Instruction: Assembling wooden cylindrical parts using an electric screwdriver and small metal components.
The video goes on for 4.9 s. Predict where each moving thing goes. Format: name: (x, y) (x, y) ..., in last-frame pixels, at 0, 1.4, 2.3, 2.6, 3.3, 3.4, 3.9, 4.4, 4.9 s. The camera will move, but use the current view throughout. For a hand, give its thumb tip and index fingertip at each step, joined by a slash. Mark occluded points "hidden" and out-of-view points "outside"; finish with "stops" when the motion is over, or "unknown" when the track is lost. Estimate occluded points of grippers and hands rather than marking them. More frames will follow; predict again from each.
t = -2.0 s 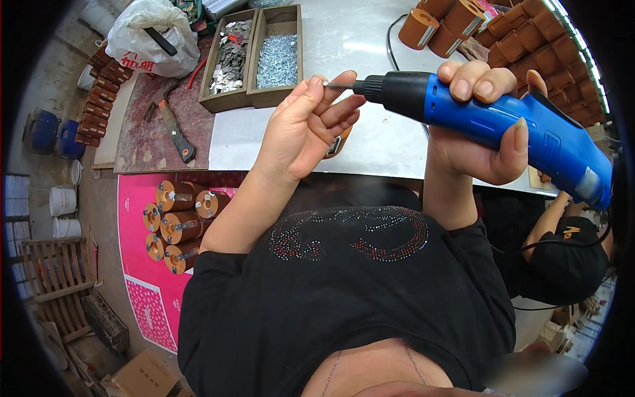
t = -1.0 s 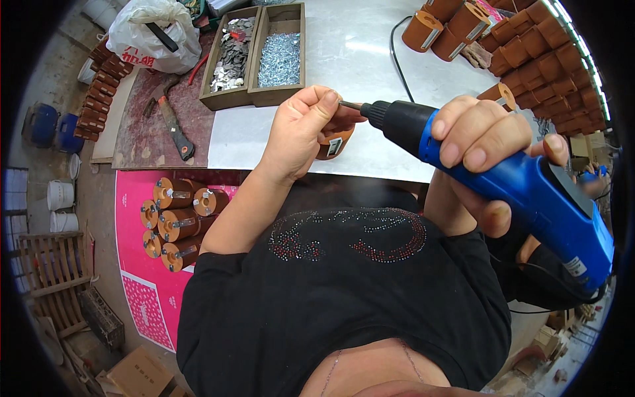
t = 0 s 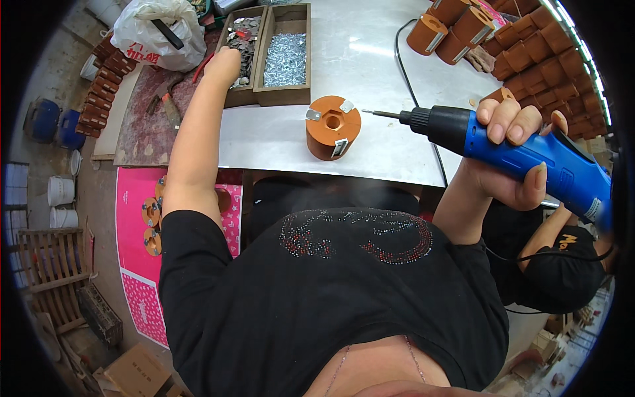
blue electric screwdriver: (511, 151) (502, 143) (475, 106) (466, 95) (447, 67) (445, 65) (438, 54) (428, 52) (410, 47)
small silver screw: (367, 111) (365, 125) (340, 133) (337, 133) hidden hidden hidden hidden hidden
left hand: (228, 62)/(231, 61) (340, 147)/(343, 131) unknown
right hand: (543, 183)/(564, 106) (533, 168)/(540, 91) (451, 116)/(454, 47) (426, 103)/(431, 35) (388, 89)/(395, 19) (387, 88)/(394, 20) (359, 87)/(381, 30) (354, 92)/(371, 30) (347, 88)/(357, 28)

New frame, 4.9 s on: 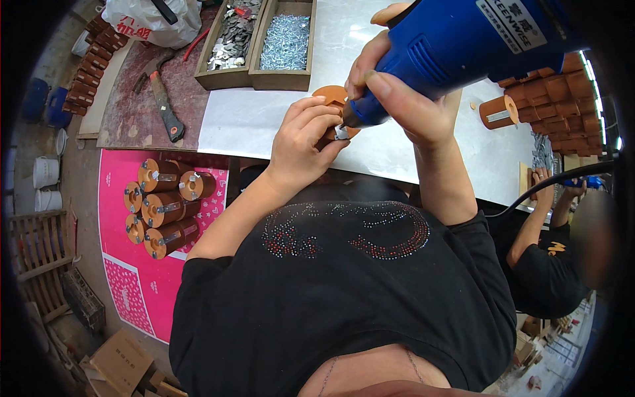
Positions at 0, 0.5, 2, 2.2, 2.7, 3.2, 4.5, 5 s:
blue electric screwdriver: (442, 50) (480, 68) (480, 115) (478, 112) (454, 110) (411, 108) (412, 108) (470, 122)
brown wooden cylinder: (333, 110) (333, 110) (177, 186) (176, 186) (188, 195) stops
brown wooden cylinder: (436, 32) (436, 32) (436, 32) (436, 32) (436, 32) (436, 32) (364, 67) (360, 122)
left hand: (339, 140)/(338, 121) (341, 137)/(340, 118) (188, 188)/(176, 185) (188, 187)/(177, 185) (168, 123)/(146, 115) (412, 15)/outside (335, 94)/(333, 61) (349, 135)/(342, 100)
right hand: (366, 82)/(384, 18) (424, 74)/(424, 34) (498, 106)/(480, 78) (498, 103)/(474, 87) (459, 101)/(449, 82) (408, 101)/(402, 92) (416, 98)/(405, 88) (479, 121)/(464, 83)

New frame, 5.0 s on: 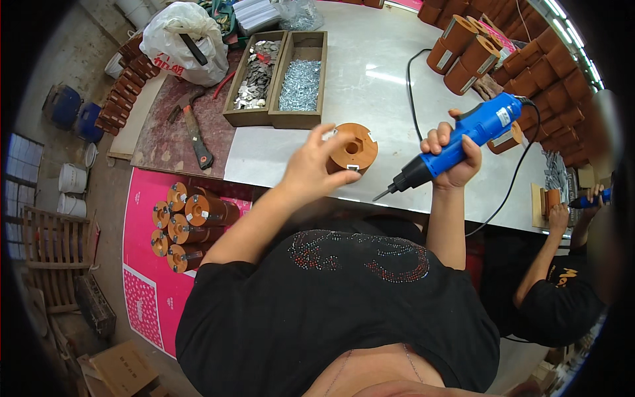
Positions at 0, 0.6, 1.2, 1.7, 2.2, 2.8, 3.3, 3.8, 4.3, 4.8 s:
blue electric screwdriver: (460, 144) (490, 160) (488, 159) (488, 152) (493, 158) (498, 175) (492, 183) (486, 176) (496, 178) (498, 179)
small silver screw: hidden hidden hidden (336, 93) (353, 140) (357, 151) (364, 163) (354, 164) (365, 167) (368, 169)
left hand: (352, 167)/(345, 135) (305, 88)/(308, 84) (307, 86)/(305, 83) (328, 91)/(329, 98) (345, 133)/(350, 142) (350, 142)/(354, 153) (362, 157)/(362, 168) (327, 100)/(335, 93) (248, 84)/(249, 81) (247, 86)/(249, 79)
right hand: (468, 141)/(452, 108) (496, 165)/(484, 116) (500, 159)/(488, 112) (511, 151)/(496, 101) (531, 171)/(510, 141) (527, 201)/(541, 125) (525, 219)/(541, 134) (522, 203)/(531, 127) (530, 201)/(536, 132) (530, 200)/(532, 131)

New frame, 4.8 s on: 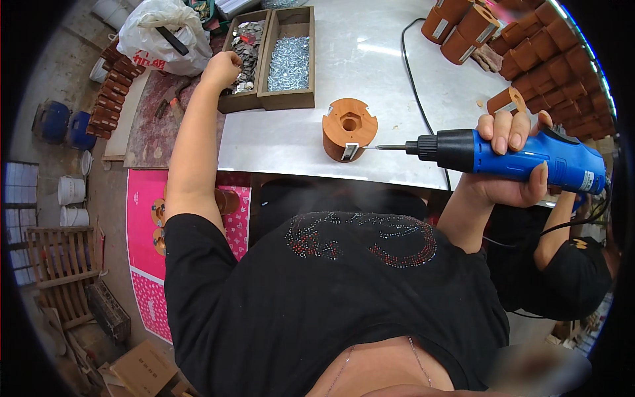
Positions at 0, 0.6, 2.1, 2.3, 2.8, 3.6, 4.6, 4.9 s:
blue electric screwdriver: (511, 157) (511, 162) (496, 140) (493, 133) (486, 113) (476, 109) (468, 94) (473, 113)
small silver screw: (370, 148) (374, 147) (362, 142) (360, 138) (352, 133) (344, 133) hidden hidden
left hand: (235, 70)/(236, 62) (337, 131)/(343, 129) (350, 150)/(352, 133) (351, 150)/(353, 133) (352, 150)/(353, 133) (352, 150)/(353, 133) (356, 141)/(353, 135) (358, 143)/(353, 134)
right hand: (544, 181)/(545, 107) (550, 183)/(552, 117) (521, 149)/(520, 85) (505, 142)/(504, 74) (456, 119)/(462, 50) (423, 115)/(439, 47) (399, 100)/(416, 36) (416, 120)/(434, 42)

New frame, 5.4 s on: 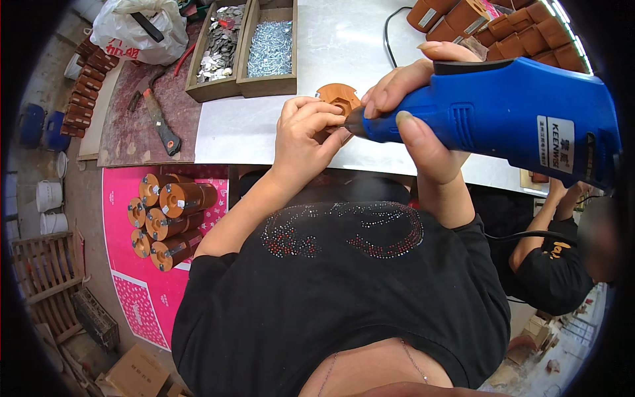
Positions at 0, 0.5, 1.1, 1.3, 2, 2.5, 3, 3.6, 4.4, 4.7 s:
blue electric screwdriver: (476, 111) (485, 116) (488, 109) (490, 98) (487, 90) (474, 66) (477, 74) (475, 65) (450, 45) (449, 44)
right hand: (396, 121)/(424, 37) (409, 112)/(448, 42) (423, 103)/(451, 40) (436, 97)/(455, 34) (434, 86)/(450, 28) (408, 73)/(422, 15) (411, 77)/(424, 21) (411, 71)/(424, 17) (381, 57)/(403, 16) (383, 57)/(402, 14)

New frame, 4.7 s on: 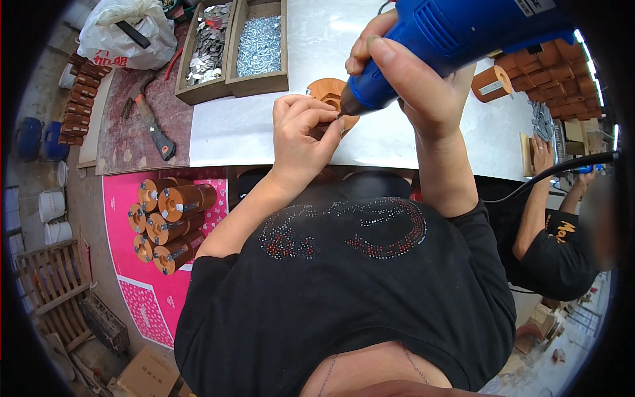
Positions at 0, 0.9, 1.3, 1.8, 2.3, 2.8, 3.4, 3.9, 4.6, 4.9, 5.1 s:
blue electric screwdriver: (443, 32) (432, 29) (427, 34) (427, 35) (512, 115) (533, 136) (520, 115) (517, 121) (513, 150) (508, 138) (511, 140)
small silver screw: hidden hidden hidden hidden hidden hidden (304, 56) (332, 96) (338, 119) (342, 118) (346, 117)
left hand: (338, 122)/(334, 119) (346, 137)/(336, 118) (347, 137)/(337, 119) (350, 136)/(338, 120) (292, 60)/(281, 45) (263, 50)/(272, 43) (302, 62)/(300, 55) (330, 102)/(330, 93) (335, 122)/(338, 117) (332, 99)/(337, 86) (236, 30)/(236, 20)
right hand: (370, 49)/(389, 2) (358, 58)/(370, 16) (353, 71)/(356, 27) (364, 67)/(365, 12) (529, 123)/(517, 41) (533, 141)/(533, 68) (539, 121)/(535, 53) (538, 138)/(544, 61) (526, 185)/(556, 80) (523, 165)/(543, 71) (536, 170)/(554, 84)

